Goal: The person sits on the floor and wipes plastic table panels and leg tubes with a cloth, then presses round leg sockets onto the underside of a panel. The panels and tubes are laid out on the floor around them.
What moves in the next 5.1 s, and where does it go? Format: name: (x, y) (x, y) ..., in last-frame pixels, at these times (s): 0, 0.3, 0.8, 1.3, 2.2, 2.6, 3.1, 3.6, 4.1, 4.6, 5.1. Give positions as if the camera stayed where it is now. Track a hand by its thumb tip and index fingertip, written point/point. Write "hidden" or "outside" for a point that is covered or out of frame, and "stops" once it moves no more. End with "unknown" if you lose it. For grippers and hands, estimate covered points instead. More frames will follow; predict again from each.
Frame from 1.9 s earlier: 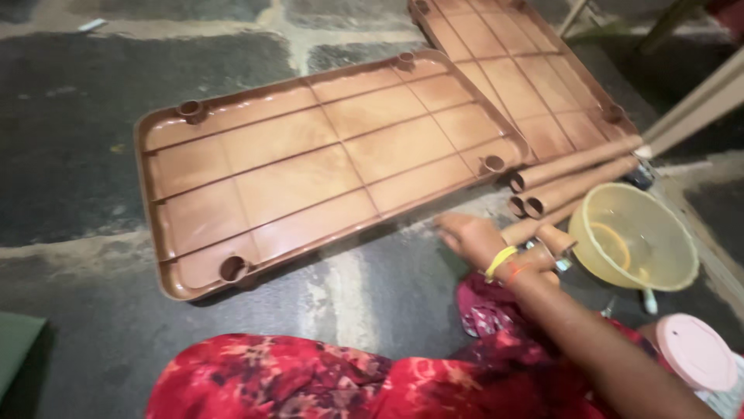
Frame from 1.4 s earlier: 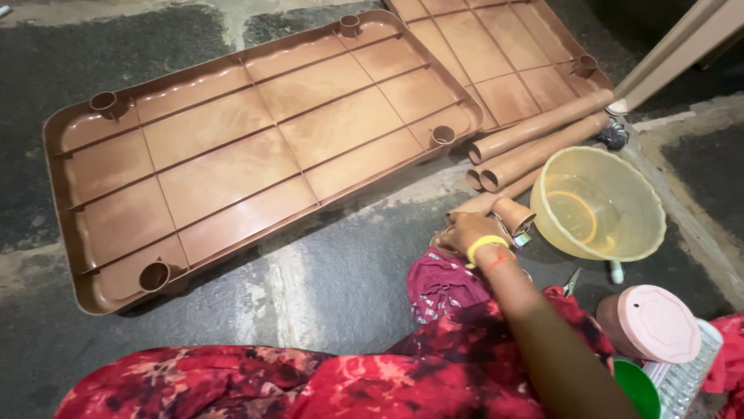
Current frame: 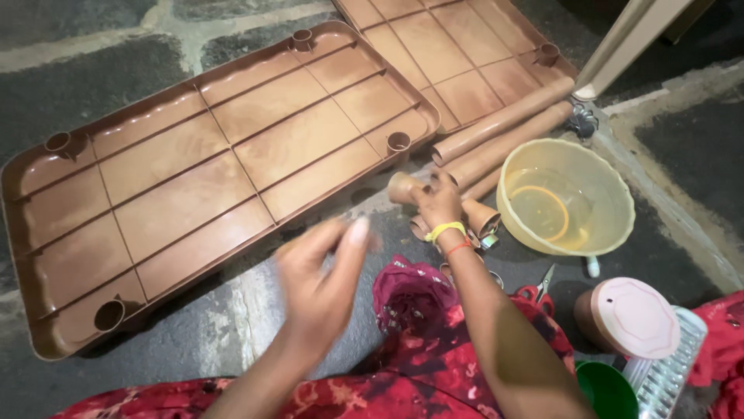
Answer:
brown ribbed plastic table panel: (228, 169) (236, 168) (212, 184) (204, 192) (206, 182) stops
round brown plastic leg socket: (406, 189) (418, 176) (424, 167) (364, 202) (370, 211) (369, 212) (365, 205) (362, 203) (361, 206) stops
left hand: (354, 240)/(360, 251) (342, 210)/(337, 185) (278, 258)/(282, 256) (342, 279)/(330, 237) (361, 301)/(340, 226) (364, 300)/(339, 229) (387, 214)/(355, 191) (375, 214)/(353, 182) (377, 214)/(365, 191) (381, 209)/(356, 193) (371, 239)/(344, 183)
right hand: (411, 186)/(430, 166) (430, 174)/(431, 171) (436, 165)/(426, 161) (372, 215)/(378, 183) (368, 238)/(378, 195) (365, 233)/(379, 181) (387, 215)/(385, 211) (383, 216)/(385, 216) (386, 212)/(385, 215) (389, 215)/(386, 210) (370, 228)/(371, 192)

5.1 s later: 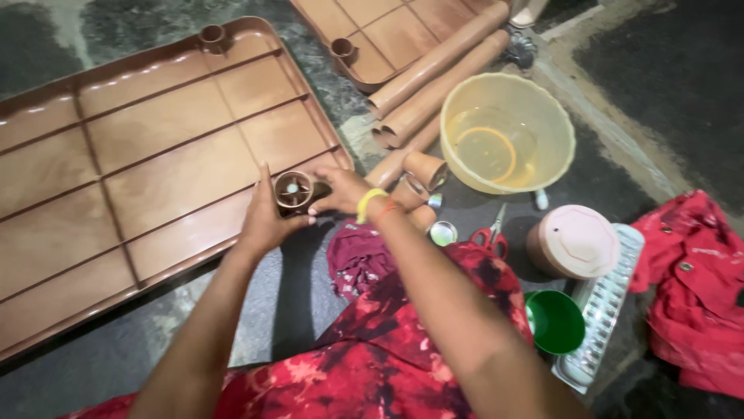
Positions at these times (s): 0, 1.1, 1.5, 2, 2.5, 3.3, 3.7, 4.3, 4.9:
left hand: (314, 222)/(274, 165) (298, 220)/(273, 197) (296, 222)/(272, 198) (295, 223)/(272, 199) (303, 228)/(268, 196) (311, 194)/(291, 176) (312, 188)/(289, 174) (315, 200)/(267, 178) (299, 230)/(271, 178)
right hand: (311, 211)/(306, 171) (295, 214)/(302, 166) (291, 218)/(297, 167) (294, 218)/(300, 164) (307, 221)/(310, 174) (335, 212)/(325, 184) (338, 208)/(324, 183) (334, 208)/(324, 184) (317, 225)/(317, 180)

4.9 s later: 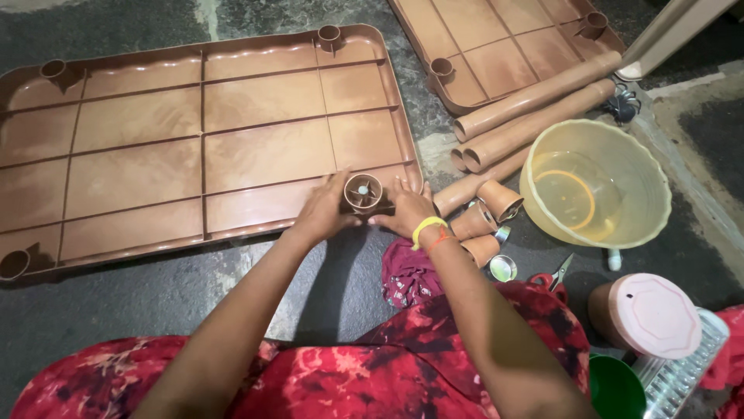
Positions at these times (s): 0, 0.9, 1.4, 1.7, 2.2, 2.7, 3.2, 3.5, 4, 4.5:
left hand: (358, 225)/(346, 171) (341, 218)/(334, 190) (348, 221)/(336, 190) (351, 219)/(338, 188) (349, 216)/(338, 188) (350, 217)/(337, 187) (342, 216)/(333, 186) (343, 222)/(331, 187) (387, 192)/(365, 171) (384, 194)/(358, 173)
right hand: (376, 225)/(386, 184) (345, 195)/(377, 168) (352, 213)/(354, 174) (354, 211)/(359, 176) (343, 191)/(378, 171) (355, 210)/(349, 189) (342, 199)/(347, 180) (365, 220)/(390, 180) (388, 210)/(382, 187) (385, 209)/(383, 188)

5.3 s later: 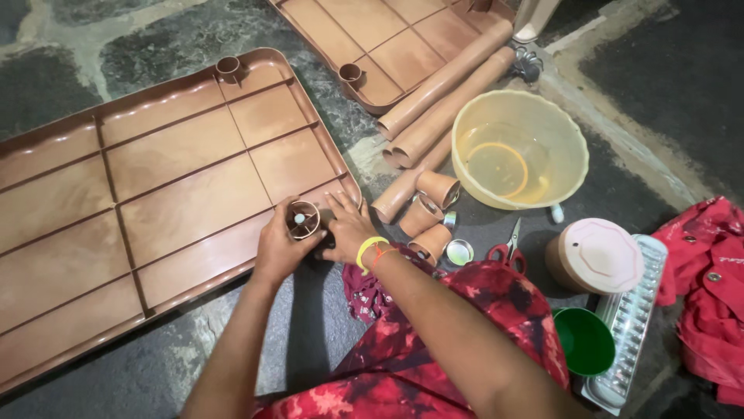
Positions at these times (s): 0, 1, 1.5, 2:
left hand: (321, 235)/(295, 198) (311, 248)/(271, 214) (310, 249)/(268, 214) (313, 246)/(276, 213)
right hand: (324, 259)/(332, 227) (287, 176)/(273, 196) (297, 176)/(285, 188) (276, 194)/(267, 204)

